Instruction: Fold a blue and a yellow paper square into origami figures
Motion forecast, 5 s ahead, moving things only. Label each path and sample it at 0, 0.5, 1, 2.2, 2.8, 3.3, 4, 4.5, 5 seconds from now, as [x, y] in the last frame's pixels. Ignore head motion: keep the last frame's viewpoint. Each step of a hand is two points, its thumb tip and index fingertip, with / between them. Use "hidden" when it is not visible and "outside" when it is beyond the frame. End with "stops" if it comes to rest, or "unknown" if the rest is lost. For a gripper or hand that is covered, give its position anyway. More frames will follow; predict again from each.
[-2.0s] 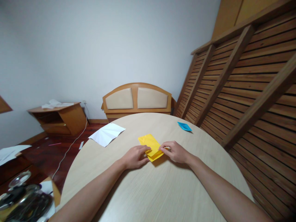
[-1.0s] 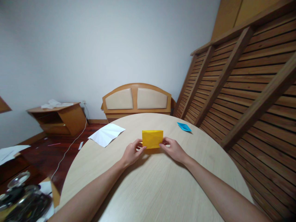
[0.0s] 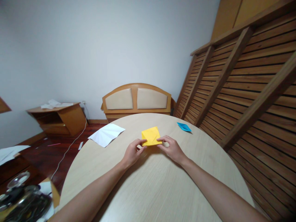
yellow origami paper: [151, 137] [153, 144] [152, 146] [151, 147] [152, 148] [152, 147] [152, 149] [152, 146] [154, 149]
left hand: [146, 146]/[147, 141] [147, 148]/[150, 147] [150, 151]/[153, 151] [146, 147]/[148, 146] [146, 145]/[148, 144] [147, 147]/[150, 148] [144, 144]/[146, 145] [143, 141]/[145, 144] [146, 145]/[148, 149]
right hand: [158, 144]/[157, 141] [157, 146]/[155, 146] [153, 152]/[152, 152] [157, 147]/[157, 148] [157, 146]/[157, 147] [157, 147]/[156, 147] [157, 146]/[156, 146] [162, 140]/[159, 141] [159, 146]/[155, 139]

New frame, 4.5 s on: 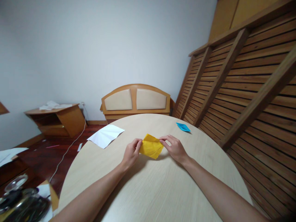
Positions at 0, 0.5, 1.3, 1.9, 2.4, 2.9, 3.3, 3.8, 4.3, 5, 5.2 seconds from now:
yellow origami paper: [151, 146] [153, 150] [152, 150] [153, 151] [152, 152] [143, 144] [147, 150] [146, 148] [149, 146] [154, 149] [155, 150]
left hand: [143, 141]/[145, 144] [146, 145]/[148, 149] [147, 145]/[148, 149] [147, 146]/[148, 151] [148, 146]/[149, 149] [135, 139]/[133, 138] [143, 150]/[147, 143] [150, 163]/[152, 152] [146, 149]/[146, 153] [143, 149]/[147, 149] [143, 150]/[149, 151]
right hand: [161, 140]/[159, 141] [158, 146]/[155, 140] [157, 148]/[151, 139] [158, 147]/[152, 141] [158, 148]/[154, 150] [156, 156]/[153, 156] [159, 161]/[149, 154] [158, 155]/[153, 155] [159, 147]/[159, 150] [166, 147]/[162, 146] [167, 147]/[162, 148]

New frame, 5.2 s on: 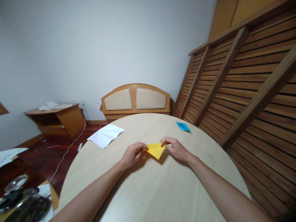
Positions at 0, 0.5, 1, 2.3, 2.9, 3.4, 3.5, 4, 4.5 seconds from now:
yellow origami paper: [155, 150] [154, 149] [150, 148] [150, 144] [150, 143] [154, 150] [155, 151] [157, 152] [153, 149]
left hand: [142, 150]/[148, 150] [145, 149]/[150, 149] [147, 150]/[151, 150] [144, 144]/[145, 144] [145, 141]/[141, 143] [146, 144]/[147, 144] [148, 146]/[148, 144] [150, 149]/[151, 150] [145, 143]/[146, 146]
right hand: [167, 146]/[162, 147] [159, 145]/[158, 145] [153, 149]/[154, 151] [162, 140]/[160, 137] [156, 145]/[155, 136] [157, 142]/[157, 133] [156, 144]/[157, 132] [157, 144]/[158, 134] [159, 140]/[158, 136]

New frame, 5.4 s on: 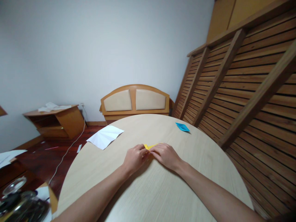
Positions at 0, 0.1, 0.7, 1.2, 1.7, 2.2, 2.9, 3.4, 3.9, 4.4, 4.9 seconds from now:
yellow origami paper: [149, 148] [148, 148] [151, 148] [152, 151] [151, 150] [150, 151] [154, 154] [149, 154] [153, 151] [152, 158] [150, 161]
left hand: [148, 153]/[150, 154] [148, 153]/[151, 152] [145, 151]/[146, 152] [149, 153]/[151, 151] [146, 148]/[147, 149] [146, 146]/[144, 145] [150, 159]/[153, 151] [143, 155]/[146, 148] [151, 158]/[153, 151] [142, 153]/[143, 146] [145, 154]/[146, 147]
right hand: [151, 153]/[149, 154] [151, 152]/[149, 153] [157, 145]/[155, 146] [155, 150]/[153, 150] [158, 145]/[156, 145] [156, 146]/[157, 141] [158, 149]/[155, 143] [152, 158]/[152, 148] [152, 154]/[156, 150] [154, 157]/[152, 152] [154, 158]/[153, 157]

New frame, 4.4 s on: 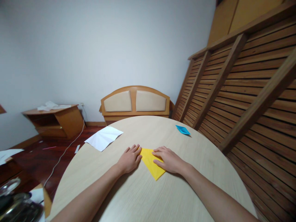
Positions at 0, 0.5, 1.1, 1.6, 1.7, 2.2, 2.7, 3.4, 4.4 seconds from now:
yellow origami paper: [152, 162] [149, 164] [149, 163] [149, 155] [150, 155] [151, 152] [150, 151] [150, 150] [150, 147]
left hand: [141, 156]/[143, 148] [144, 157]/[146, 149] [148, 162]/[152, 156] [149, 177]/[153, 163] [149, 178]/[153, 163] [146, 164]/[150, 164] [143, 162]/[145, 161] [141, 154]/[142, 146] [150, 162]/[152, 154]
right hand: [154, 161]/[151, 155] [154, 162]/[153, 160] [154, 160]/[154, 162] [155, 160]/[154, 158] [156, 159]/[155, 157] [156, 163]/[156, 157] [156, 159]/[155, 159] [157, 153]/[158, 156] [155, 156]/[151, 155]

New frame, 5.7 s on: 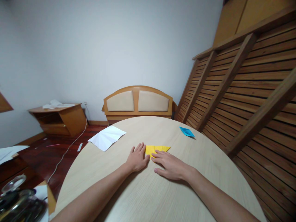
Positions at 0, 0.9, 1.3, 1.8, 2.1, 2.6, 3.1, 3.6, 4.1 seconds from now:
left hand: [149, 155]/[146, 146] [154, 159]/[154, 148] [154, 160]/[155, 151] [155, 161]/[155, 150] [155, 160]/[155, 152] [152, 159]/[150, 149] [153, 160]/[153, 150] [154, 164]/[154, 152] [156, 163]/[157, 163]
right hand: [154, 171]/[150, 161] [152, 160]/[151, 148] [165, 149]/[165, 142] [153, 161]/[152, 150] [161, 154]/[162, 144] [156, 161]/[153, 150] unknown

